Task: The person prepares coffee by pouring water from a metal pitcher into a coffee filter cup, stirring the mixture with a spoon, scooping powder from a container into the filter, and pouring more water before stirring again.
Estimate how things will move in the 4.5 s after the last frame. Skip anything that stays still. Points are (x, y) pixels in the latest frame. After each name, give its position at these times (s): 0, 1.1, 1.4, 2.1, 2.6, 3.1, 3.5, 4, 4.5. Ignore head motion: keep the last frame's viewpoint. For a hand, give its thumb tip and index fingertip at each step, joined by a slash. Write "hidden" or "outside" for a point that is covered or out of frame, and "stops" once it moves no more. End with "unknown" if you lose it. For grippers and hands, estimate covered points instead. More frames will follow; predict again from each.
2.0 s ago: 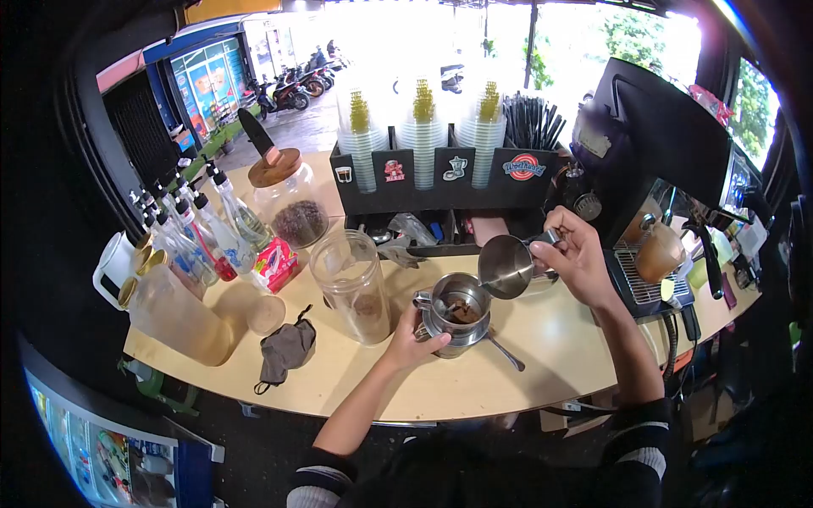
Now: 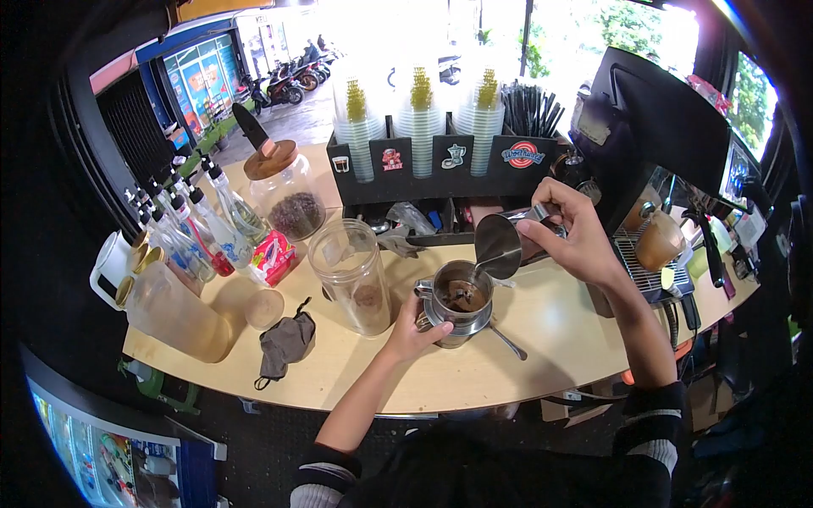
small stainless steel pitcher: (499, 245) (528, 243) (558, 287) (573, 300) stops
metal spoon: (506, 340) (506, 340) (506, 340) (506, 340) (495, 334) (510, 287) (466, 304) (484, 296) (478, 294)
right hand: (520, 226)/(545, 220) (542, 217)/(561, 217) (568, 264)/(580, 267) (577, 291)/(587, 292) (501, 351)/(507, 344) (541, 297)/(543, 289) (477, 314)/(481, 305) (499, 296)/(495, 289) (488, 292)/(496, 287)

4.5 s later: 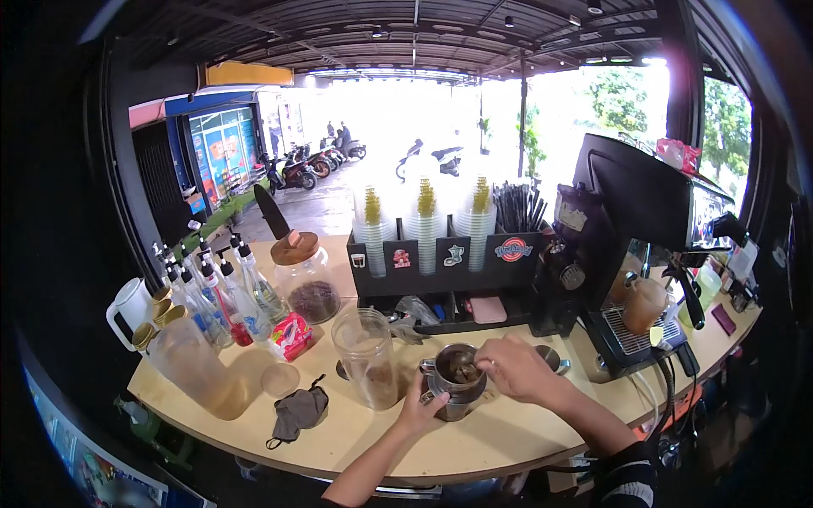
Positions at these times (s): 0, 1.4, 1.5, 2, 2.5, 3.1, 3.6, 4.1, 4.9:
left hand: (449, 395)/(437, 362) (449, 396)/(436, 366) (452, 395)/(426, 361) (477, 398)/(434, 365) (482, 382)/(433, 354) (482, 386)/(438, 332) (467, 391)/(441, 330) (464, 391)/(450, 334) (467, 392)/(462, 338)
right hand: (479, 364)/(485, 360) (482, 367)/(483, 357) (483, 364)/(483, 356) (477, 370)/(480, 361) (481, 364)/(479, 359) (491, 362)/(488, 356) (498, 378)/(484, 365) (503, 384)/(482, 366) (505, 382)/(485, 363)

